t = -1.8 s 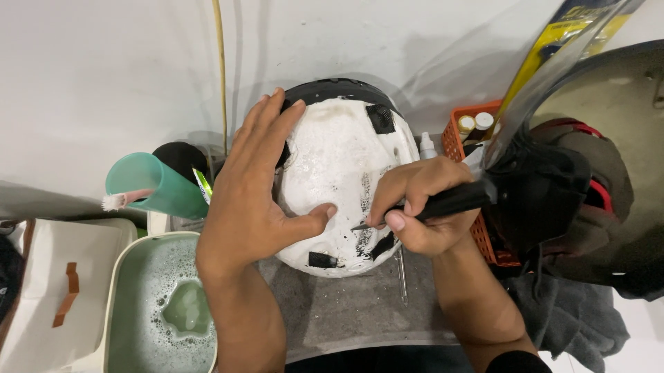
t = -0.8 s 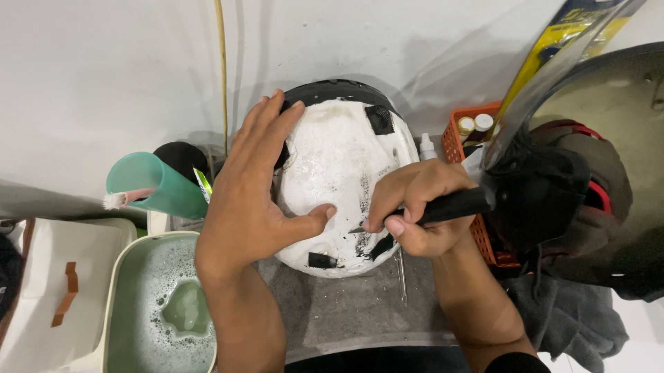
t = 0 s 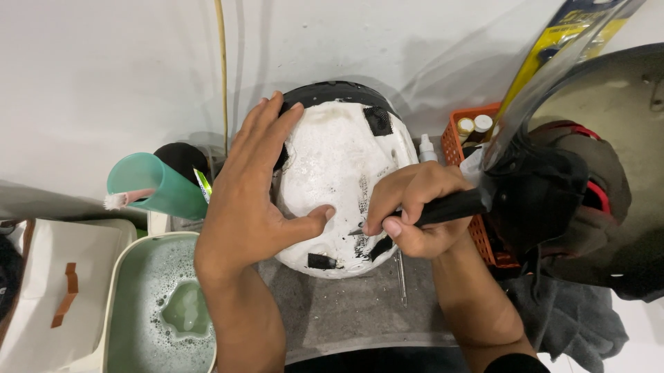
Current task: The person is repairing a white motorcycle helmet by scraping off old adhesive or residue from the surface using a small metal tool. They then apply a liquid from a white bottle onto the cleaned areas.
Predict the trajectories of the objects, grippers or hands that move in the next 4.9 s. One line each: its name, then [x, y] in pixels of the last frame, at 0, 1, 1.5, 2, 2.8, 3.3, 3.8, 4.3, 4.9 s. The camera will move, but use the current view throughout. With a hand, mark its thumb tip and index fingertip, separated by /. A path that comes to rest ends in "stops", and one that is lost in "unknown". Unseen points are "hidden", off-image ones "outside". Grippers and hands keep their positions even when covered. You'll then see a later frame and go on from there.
black-handled screwdriver: [425, 212] [424, 209] [424, 209] [423, 211] [424, 211] [424, 211] [424, 212] [439, 195] [433, 208]
right hand: [384, 218]/[405, 215] [383, 218]/[404, 213] [384, 218]/[404, 213] [380, 217]/[400, 212] [383, 219]/[402, 212] [383, 219]/[402, 212] [382, 219]/[401, 215] [402, 196]/[424, 191] [390, 214]/[411, 212]

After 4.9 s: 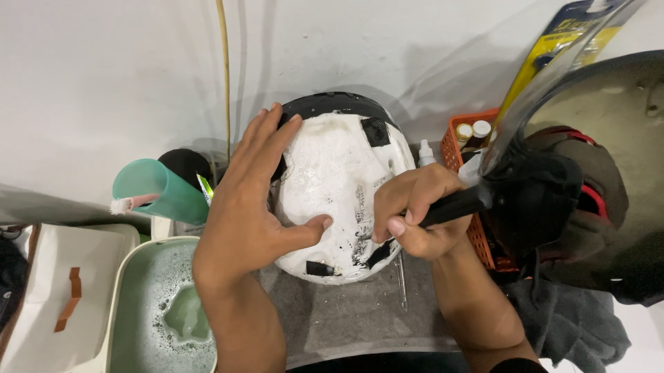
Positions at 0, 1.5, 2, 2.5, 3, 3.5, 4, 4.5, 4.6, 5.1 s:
black-handled screwdriver: [430, 213] [451, 195] [434, 207] [431, 209] [435, 201] stops
right hand: [388, 219]/[408, 218] [427, 184]/[448, 185] [397, 203]/[419, 207] [387, 200]/[412, 207] [397, 188]/[420, 196] [402, 186]/[422, 193] [397, 193]/[419, 200] [396, 196]/[419, 200] [394, 198]/[418, 201] [401, 188]/[423, 195]

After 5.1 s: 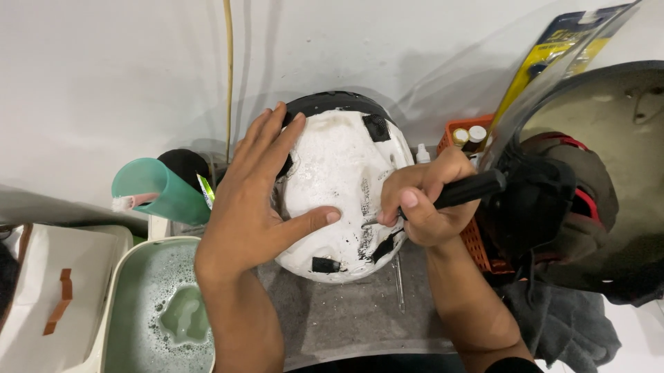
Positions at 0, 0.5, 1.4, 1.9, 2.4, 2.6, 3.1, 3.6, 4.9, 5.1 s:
black-handled screwdriver: [440, 198] [439, 201] [436, 206] [436, 208] [435, 210] [435, 214] [435, 212] [439, 224] [437, 243] [432, 245]
right hand: [404, 186]/[425, 194] [403, 190]/[423, 195] [397, 202]/[422, 203] [397, 204]/[422, 206] [395, 206]/[420, 208] [391, 211]/[414, 212] [394, 207]/[420, 210] [408, 214]/[427, 221] [409, 230]/[427, 240] [401, 233]/[424, 243]

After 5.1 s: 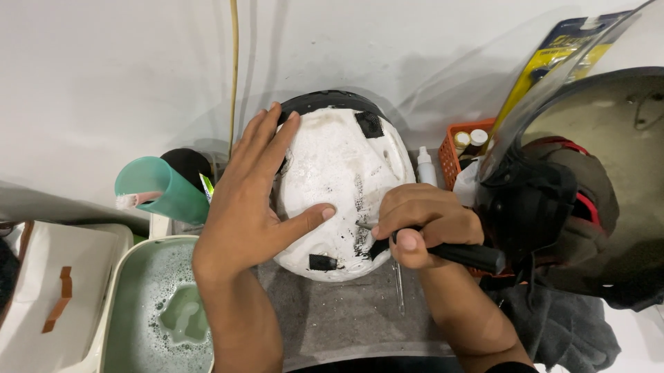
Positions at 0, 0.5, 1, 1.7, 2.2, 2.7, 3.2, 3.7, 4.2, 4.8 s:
black-handled screwdriver: [433, 246] [431, 248] [432, 256] [417, 275] [436, 259] [435, 258] [432, 263] [434, 253] [435, 248] [451, 230]
right hand: [402, 234]/[424, 244] [397, 234]/[418, 245] [405, 239]/[432, 246] [393, 252]/[408, 255] [404, 233]/[398, 240] [401, 234]/[387, 241] [402, 232]/[388, 238] [401, 229]/[397, 240] [403, 228]/[422, 244] [420, 216]/[433, 228]

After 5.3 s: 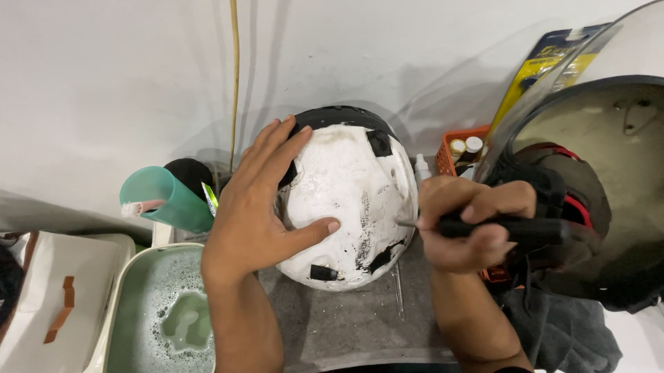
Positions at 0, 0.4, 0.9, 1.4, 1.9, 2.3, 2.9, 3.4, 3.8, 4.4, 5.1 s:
white foam helmet liner with black patches: [342, 198] [335, 221] [324, 270] [323, 270] [327, 274] [335, 222] [332, 198] [332, 197] [342, 205] [372, 238] [360, 230]
black-handled screwdriver: [482, 227] [502, 271] [423, 289] stops
small white spray bottle: [422, 171] [422, 171] [422, 171] [422, 171] [422, 171] [427, 215] [432, 259] [459, 353] outside outside outside
left hand: [338, 222]/[310, 130] [327, 207]/[299, 154] [263, 231]/[260, 220] [278, 255]/[252, 196] [298, 259]/[293, 235] [247, 272]/[247, 223] [309, 284]/[305, 223] [329, 300]/[320, 228] [342, 299]/[337, 238] [367, 330]/[369, 267] [364, 320]/[359, 265]
right hand: [491, 227]/[477, 215] [496, 267]/[464, 250] [420, 294]/[429, 266] [501, 326]/[507, 322] [450, 317]/[447, 314] [428, 240]/[421, 211] [416, 228]/[423, 206] [430, 306]/[437, 276] [425, 351]/[427, 310] outside outside

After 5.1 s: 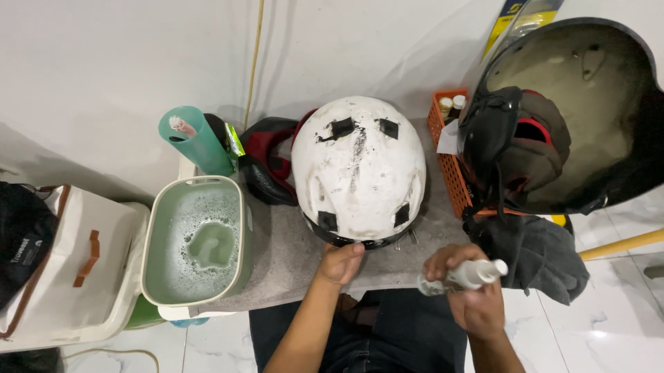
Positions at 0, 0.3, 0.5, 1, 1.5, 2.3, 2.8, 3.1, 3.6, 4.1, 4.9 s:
white foam helmet liner with black patches: [359, 171] [352, 180] [351, 181] [352, 182] [354, 183] [356, 183] [355, 183] [350, 184] [335, 190] stops
small white spray bottle: [463, 277] [439, 270] [438, 268] [436, 245] [436, 273] [423, 296] [435, 289] [439, 286] [440, 284] [444, 275] [451, 206]
left hand: [363, 246]/[358, 204] [354, 260]/[355, 223] [354, 262]/[353, 221] [356, 265]/[352, 223] [358, 264]/[356, 221] [361, 264]/[358, 219] [359, 263]/[356, 220] [337, 259]/[347, 218] [290, 263]/[318, 215] [265, 261]/[298, 210] [284, 263]/[305, 220]
right hand: [460, 279]/[454, 269] [480, 251]/[433, 279] [480, 244]/[432, 280] [475, 237]/[417, 237] [460, 261]/[418, 280] [426, 288]/[402, 307] [453, 277]/[419, 297] [462, 271]/[424, 293] [462, 267]/[426, 290] [468, 257]/[434, 282] [437, 212]/[440, 194]

